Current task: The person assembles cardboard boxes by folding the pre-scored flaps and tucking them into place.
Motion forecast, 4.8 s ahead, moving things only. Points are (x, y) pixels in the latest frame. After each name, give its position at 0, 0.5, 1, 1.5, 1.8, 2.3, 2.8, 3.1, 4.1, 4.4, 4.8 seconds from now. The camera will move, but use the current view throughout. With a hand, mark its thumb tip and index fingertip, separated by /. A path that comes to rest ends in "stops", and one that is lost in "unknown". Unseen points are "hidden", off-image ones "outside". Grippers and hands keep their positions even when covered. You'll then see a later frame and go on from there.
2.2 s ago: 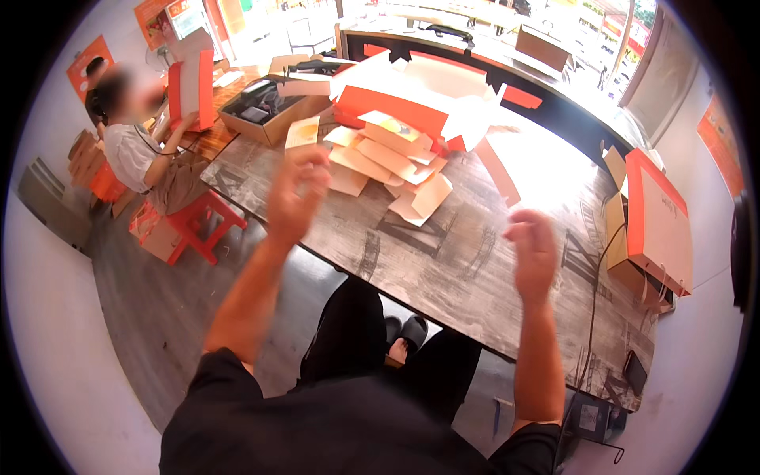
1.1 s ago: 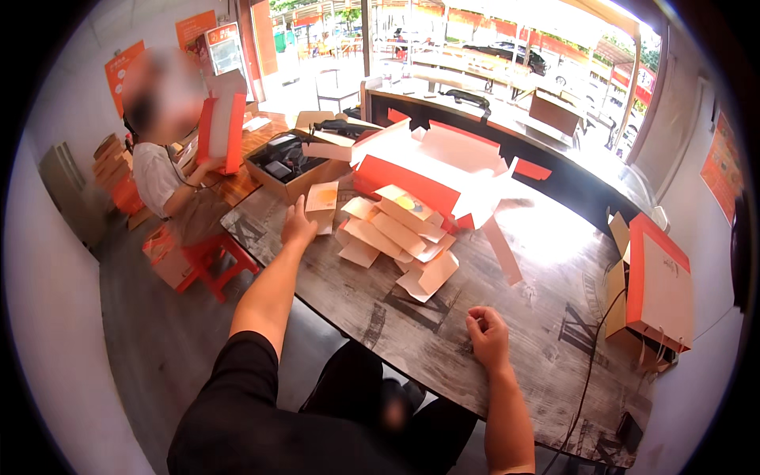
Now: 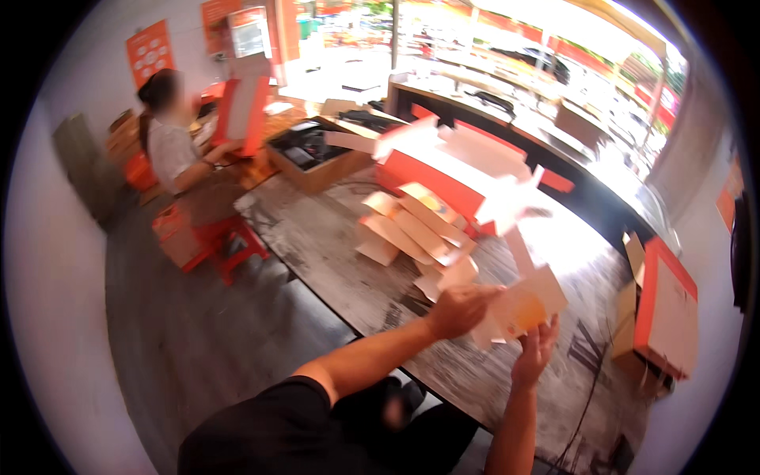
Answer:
small orange and cream carton: (522, 308) (502, 311) (489, 318) (488, 323) (496, 324) (487, 328) (484, 336) (484, 336) (477, 344) (474, 342) (465, 346)
left hand: (485, 301)/(501, 285) (478, 316)/(484, 283) (471, 303)/(489, 293) (484, 314)/(494, 298) (481, 302)/(486, 280) (479, 319)/(491, 288) (485, 308)/(483, 314) (483, 306)/(486, 287) (486, 312)/(497, 294) (484, 308)/(492, 303) (481, 310)/(484, 312)
right hand: (532, 324)/(549, 305) (514, 326)/(532, 299) (508, 327)/(517, 299) (502, 326)/(510, 306) (512, 322)/(525, 306) (506, 326)/(512, 306) (505, 326)/(504, 321) (506, 324)/(522, 309) (509, 324)/(510, 323) (506, 324)/(508, 324) (498, 329)/(502, 329)

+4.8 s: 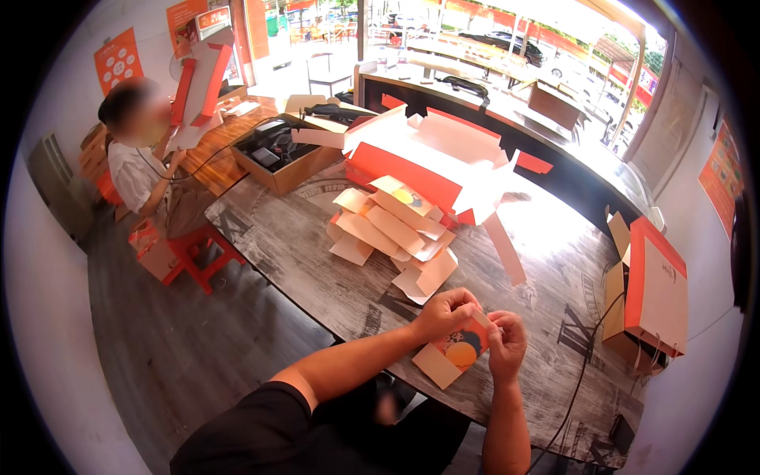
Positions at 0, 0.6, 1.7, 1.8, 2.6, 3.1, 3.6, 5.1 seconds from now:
small orange and cream carton: (458, 347) (460, 347) (460, 347) (459, 347) (467, 343) (494, 332) (489, 307) (478, 316)
left hand: (474, 307)/(477, 309) (472, 308)/(476, 309) (468, 304)/(478, 302) (469, 302)/(478, 302) (475, 307)/(478, 307) (474, 335)/(491, 303) (473, 314)/(478, 280) (472, 305)/(469, 289)
right hand: (492, 326)/(496, 326) (494, 324)/(495, 325) (484, 326)/(487, 320) (484, 326)/(486, 319) (498, 319)/(495, 316) (516, 313)/(505, 314) (500, 322)/(509, 306) (497, 322)/(501, 314)

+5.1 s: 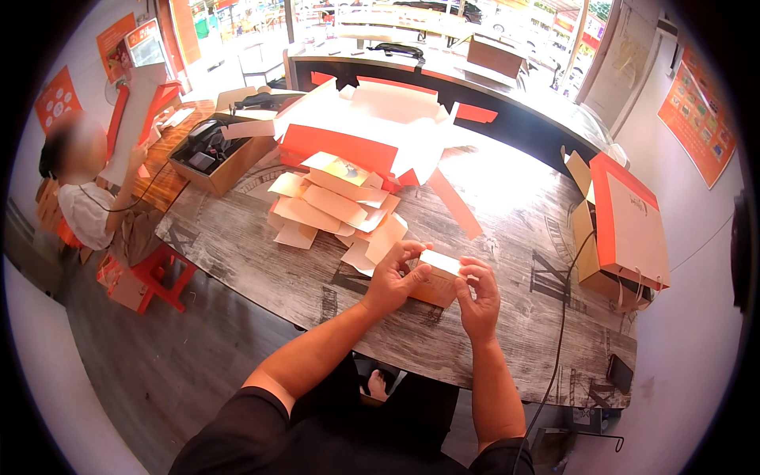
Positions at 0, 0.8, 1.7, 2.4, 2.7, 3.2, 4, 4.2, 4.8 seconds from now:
small orange and cream carton: (437, 279) (442, 276) (441, 278) (444, 276) (444, 276) (453, 273) (457, 272) (456, 271) (446, 268)
left hand: (428, 268)/(423, 252) (430, 278)/(429, 270) (426, 270)/(431, 262) (434, 279)/(434, 270) (436, 281)/(438, 272) (437, 292)/(452, 280) (440, 287)/(458, 276) (439, 286)/(458, 276) (434, 278)/(432, 239)
right hand: (458, 281)/(461, 273) (458, 286)/(466, 286) (461, 277)/(462, 270) (460, 280)/(462, 268) (459, 281)/(463, 268) (466, 276)/(466, 265) (468, 277)/(470, 256) (467, 277)/(470, 254) (467, 272)/(467, 261)

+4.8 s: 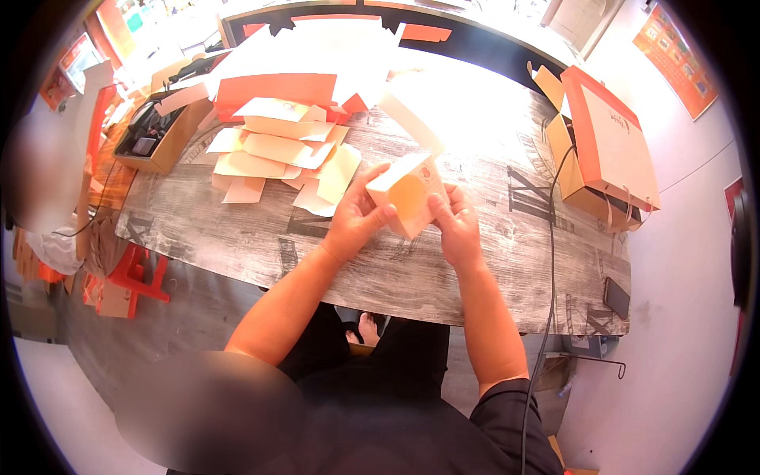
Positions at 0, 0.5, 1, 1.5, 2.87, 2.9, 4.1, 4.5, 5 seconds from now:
small orange and cream carton: (407, 194) (396, 205) (395, 203) (396, 205) (394, 206) (394, 206) (391, 201) (386, 195) (480, 169)
left hand: (394, 207)/(387, 164) (370, 195)/(379, 176) (374, 186)/(377, 173) (375, 185)/(381, 175) (375, 184)/(380, 171) (376, 184)/(380, 172) (371, 188)/(371, 168) (353, 181)/(358, 156) (371, 189)/(366, 163)
right hand: (432, 195)/(432, 183) (403, 216)/(424, 172) (410, 212)/(439, 167) (399, 219)/(425, 170) (426, 223)/(422, 177) (427, 223)/(422, 177) (409, 217)/(423, 174) (408, 216)/(418, 179) (498, 178)/(505, 176)

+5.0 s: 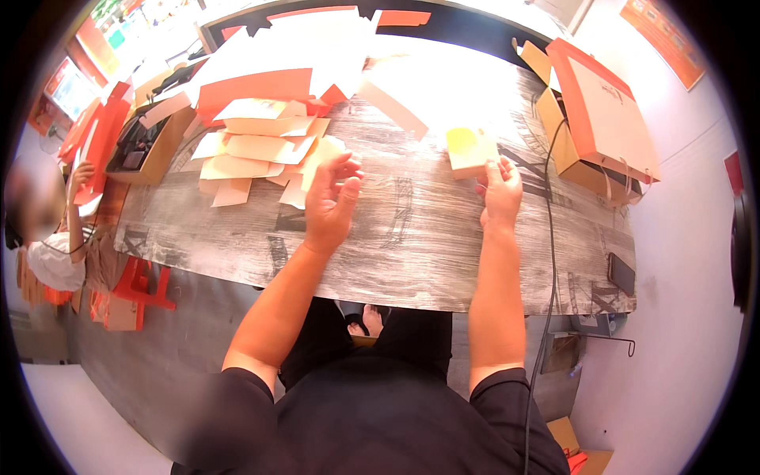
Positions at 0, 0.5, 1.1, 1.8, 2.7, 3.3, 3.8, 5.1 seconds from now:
small orange and cream carton: (264, 115) (254, 116) (277, 88) (397, 174) (394, 193) (397, 208) (394, 212) (393, 226)
left hand: (356, 179)/(350, 153) (264, 140)/(266, 104) (270, 122)/(261, 112) (389, 182)/(375, 137) (386, 177)/(386, 154) (386, 174)/(384, 181) (381, 168)/(383, 161) (390, 179)/(393, 174)
right hand: (489, 159)/(498, 157) (471, 161)/(483, 147) (436, 173)/(452, 152) (403, 209)/(408, 171) (429, 189)/(431, 156) (428, 185)/(424, 180) (420, 185)/(424, 166) (421, 188)/(422, 188)

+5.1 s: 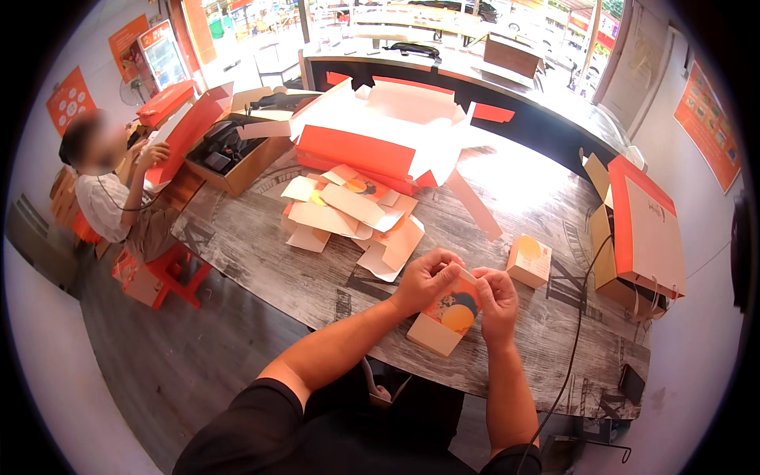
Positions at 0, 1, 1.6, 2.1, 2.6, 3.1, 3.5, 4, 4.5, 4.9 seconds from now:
small orange and cream carton: (451, 311) (471, 307) (485, 293) (483, 274) (471, 280) stops
left hand: (457, 270)/(460, 265) (465, 273)/(466, 265) (468, 304)/(477, 258) (460, 274)/(465, 251) (459, 263)/(466, 261) (460, 270)/(466, 268) (465, 274)/(466, 267) (468, 285)/(461, 261) stops
right hand: (479, 283)/(480, 283) (486, 288)/(487, 267) (513, 270)/(488, 259) (497, 279)/(490, 266) (488, 279)/(480, 272) (484, 280)/(483, 273) (482, 287)/(482, 275) (486, 285)/(484, 271) (475, 287)/(480, 270) (474, 288)/(484, 275)

